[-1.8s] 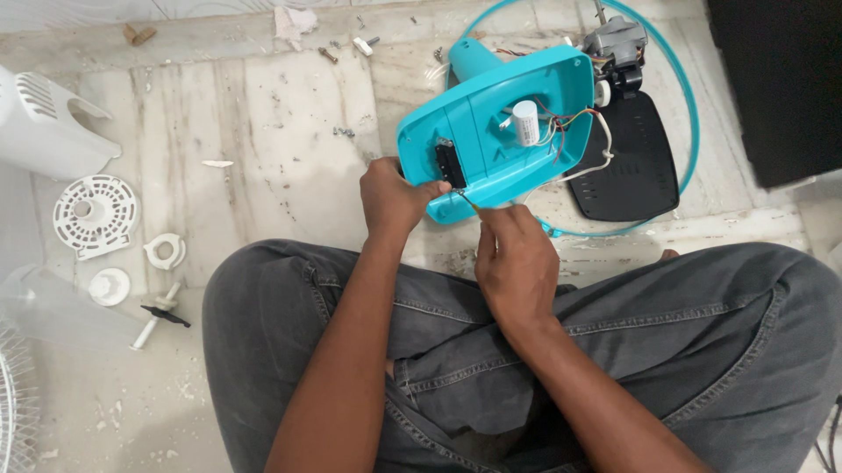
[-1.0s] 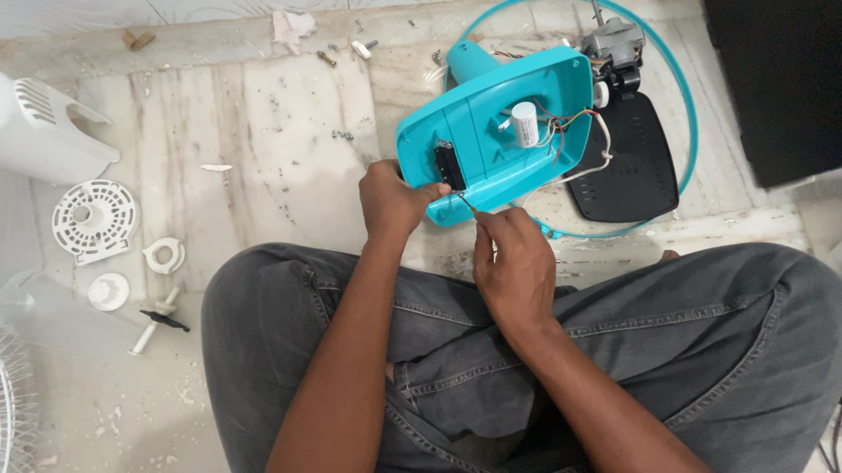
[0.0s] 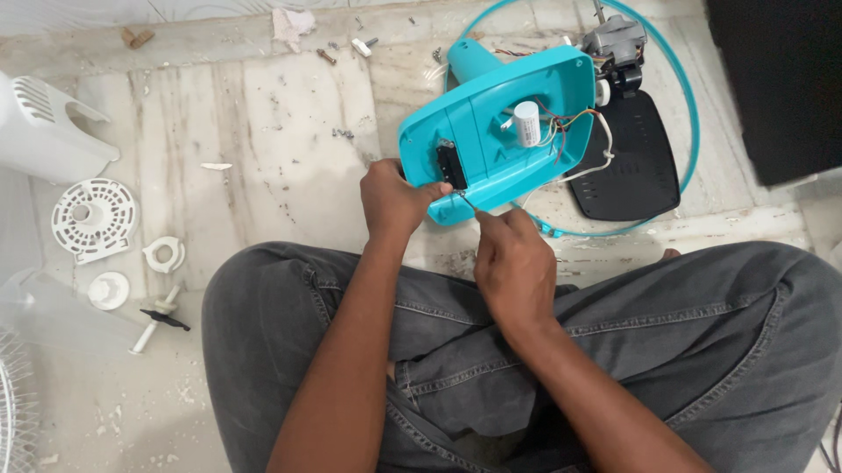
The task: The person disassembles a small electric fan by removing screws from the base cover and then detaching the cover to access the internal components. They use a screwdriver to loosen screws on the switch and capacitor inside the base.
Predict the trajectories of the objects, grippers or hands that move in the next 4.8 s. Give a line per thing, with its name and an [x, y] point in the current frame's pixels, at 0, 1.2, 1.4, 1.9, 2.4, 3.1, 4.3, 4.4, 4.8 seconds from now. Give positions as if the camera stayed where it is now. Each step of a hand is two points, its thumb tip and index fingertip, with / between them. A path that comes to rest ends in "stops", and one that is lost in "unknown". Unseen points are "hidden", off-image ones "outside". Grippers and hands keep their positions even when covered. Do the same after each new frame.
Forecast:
yellow-handled screwdriver: [479, 213] [489, 221] [484, 215] [486, 216] [484, 219] [485, 219] [500, 203] [496, 209] [475, 227]
left hand: [449, 190]/[425, 187] [450, 189]/[426, 186] [450, 190]/[425, 187] [450, 189]/[426, 185] [451, 191]/[427, 186] [450, 190]/[425, 187] [449, 194]/[421, 188] [447, 197]/[424, 189] [434, 211]/[380, 182]
right hand: [489, 231]/[479, 213] [488, 222]/[489, 208] [487, 214]/[492, 212] [487, 226]/[489, 212] [494, 222]/[495, 208] [481, 229]/[484, 212] [508, 213]/[505, 200] [502, 220]/[496, 211] [487, 235]/[479, 233]

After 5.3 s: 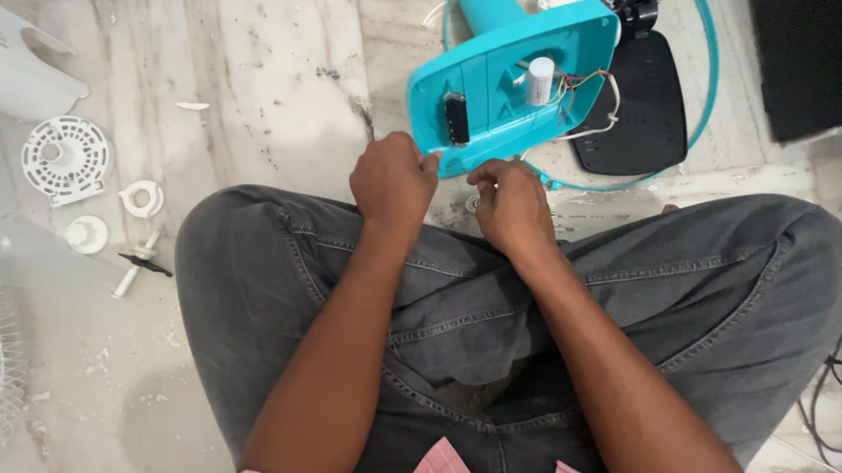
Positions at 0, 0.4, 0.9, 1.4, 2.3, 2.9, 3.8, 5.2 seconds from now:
teal plastic fan base: [510, 85] [501, 80] [501, 82] [500, 68] [500, 68] [500, 68] [500, 68] [475, 88]
yellow-handled screwdriver: [469, 181] [467, 186] [465, 194] [472, 162] [444, 168] [439, 167] [464, 170] [521, 141]
left hand: [438, 158]/[415, 163] [433, 166]/[437, 162] [438, 160]/[439, 162] [433, 156]/[415, 152] [256, 72]/[260, 78] [271, 104]/[250, 95] [332, 24]/[328, 40] [476, 93]/[475, 32]
right hand: [485, 183]/[476, 179] [486, 193]/[473, 187] [482, 196]/[472, 191] [477, 167]/[474, 157] [448, 180]/[442, 167] [443, 179]/[437, 163] [468, 183]/[473, 168] [524, 146]/[518, 154]

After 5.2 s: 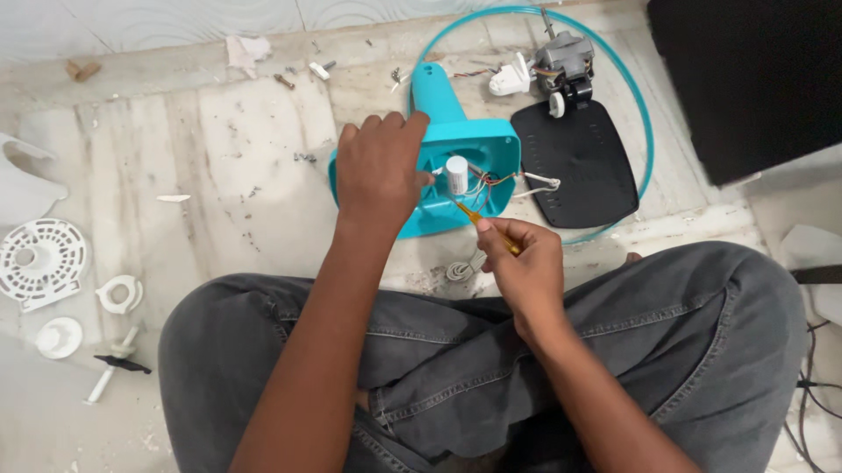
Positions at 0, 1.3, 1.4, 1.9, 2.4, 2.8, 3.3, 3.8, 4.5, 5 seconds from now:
teal plastic fan base: [428, 176] [437, 175] [438, 175] [437, 175] [437, 174] [437, 175] [438, 174] [440, 177] [439, 177] [446, 180]
yellow-handled screwdriver: [476, 219] [474, 215] [473, 215] [474, 214] [474, 214] [474, 214] [471, 216] [477, 220] [472, 215] [455, 233]
left hand: [429, 180]/[421, 130] [435, 167]/[424, 139] [434, 168]/[424, 139] [436, 167]/[425, 131] [437, 166]/[425, 135] [436, 166]/[424, 135] [437, 166]/[427, 148] [436, 168]/[426, 148] [432, 162]/[427, 150] [437, 164]/[434, 155]
right hand: [479, 225]/[476, 230] [478, 218]/[470, 236] [479, 219]/[470, 234] [478, 219]/[471, 236] [479, 219]/[473, 228] [477, 219]/[472, 228] [471, 225]/[478, 214] [467, 219]/[480, 198] [466, 223]/[478, 201] [452, 237]/[464, 203]

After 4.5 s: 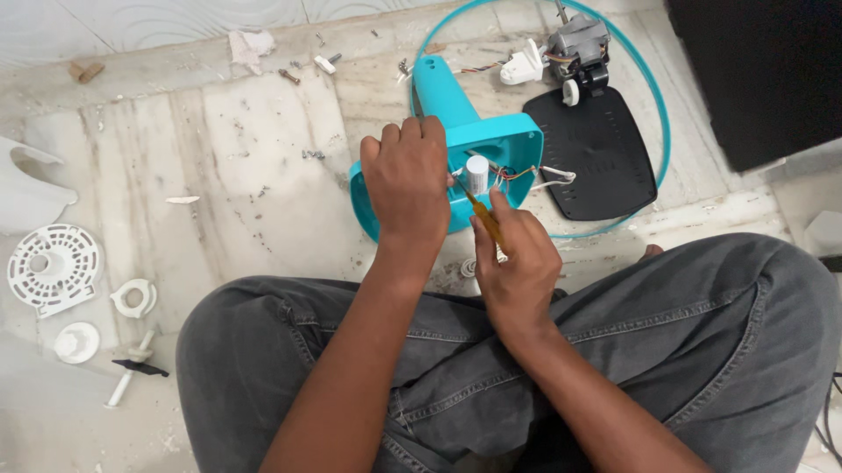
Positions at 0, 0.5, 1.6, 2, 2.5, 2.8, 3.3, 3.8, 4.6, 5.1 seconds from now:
yellow-handled screwdriver: [483, 213] [465, 230] [504, 214] [521, 207] [485, 223] [486, 222] [490, 221] [490, 221] [489, 215] [479, 201]
left hand: [439, 157]/[434, 146] [445, 160]/[442, 150] [459, 174]/[436, 151] [450, 173]/[430, 147] [446, 168]/[431, 143] [452, 170]/[432, 143] [452, 169]/[434, 142] [450, 165]/[434, 144] stops
right hand: [477, 221]/[489, 199] [461, 234]/[473, 199] [432, 245]/[438, 227] [538, 217]/[545, 218] [488, 234]/[481, 231] [488, 232]/[482, 231] [492, 230]/[486, 228] [490, 227]/[486, 222] [503, 223]/[494, 201] [493, 231]/[479, 206]

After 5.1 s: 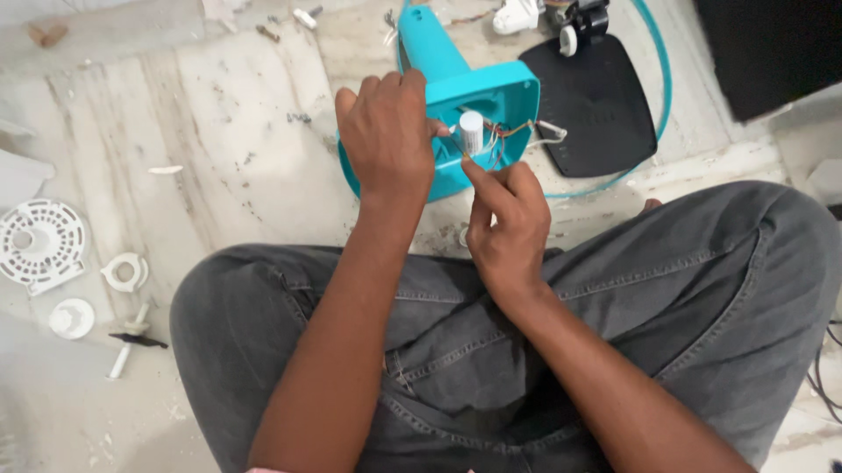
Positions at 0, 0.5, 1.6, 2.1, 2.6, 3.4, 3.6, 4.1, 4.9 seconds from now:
yellow-handled screwdriver: [467, 158] [482, 175] [486, 185] [484, 179] [485, 180] [487, 182] [488, 183] [488, 182] [499, 181]
left hand: [438, 118]/[418, 106] [440, 122]/[421, 108] [445, 122]/[424, 110] [442, 117]/[424, 107] [436, 118]/[424, 108] [441, 121]/[423, 107] [438, 124]/[425, 84] [452, 146]/[438, 150] [447, 148]/[441, 164]
right hand: [483, 189]/[467, 162] [497, 175]/[490, 178] [479, 187]/[482, 161] [485, 180]/[483, 168] [488, 174]/[488, 164] [481, 186]/[486, 171] [481, 186]/[486, 173] [479, 184]/[484, 170] [492, 175]/[503, 165]

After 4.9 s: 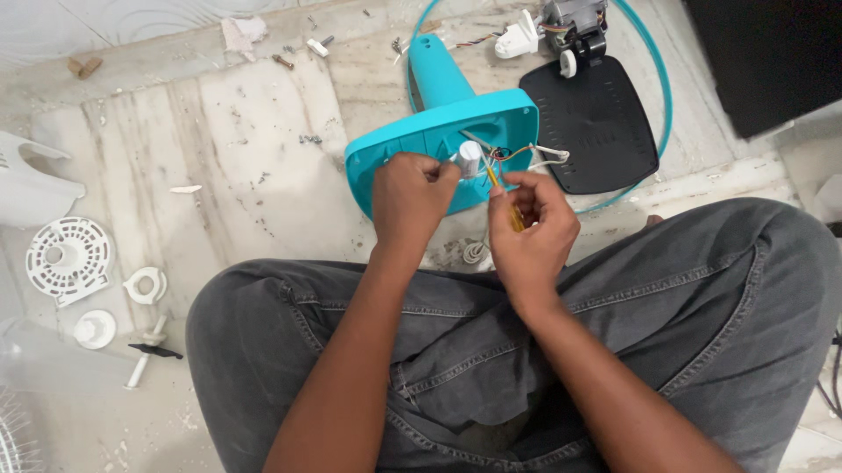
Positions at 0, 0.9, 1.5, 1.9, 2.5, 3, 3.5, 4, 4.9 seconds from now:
yellow-handled screwdriver: [503, 196] [493, 197] [499, 186] [479, 199] [459, 212] [460, 211] [571, 156] [654, 90] [503, 60]
white cylindrical capacitor: [468, 159] [475, 178] [484, 179] [462, 203] [450, 221] [445, 214] [468, 207] stops
left hand: [452, 164]/[447, 180] [460, 178]/[449, 184] [468, 179]/[456, 181] [362, 225]/[367, 226] [242, 193]/[228, 189] [248, 193]/[221, 183] [288, 107]/[272, 95] [477, 65]/[442, 18] [318, 85]/[270, 32]
right hand: [496, 190]/[506, 181] [472, 191]/[481, 148] [472, 192]/[490, 164] [445, 203]/[457, 182] [432, 216]/[439, 200] [438, 209]/[439, 198] [539, 161]/[529, 137] [620, 99]/[621, 64] [474, 80]/[466, 33]

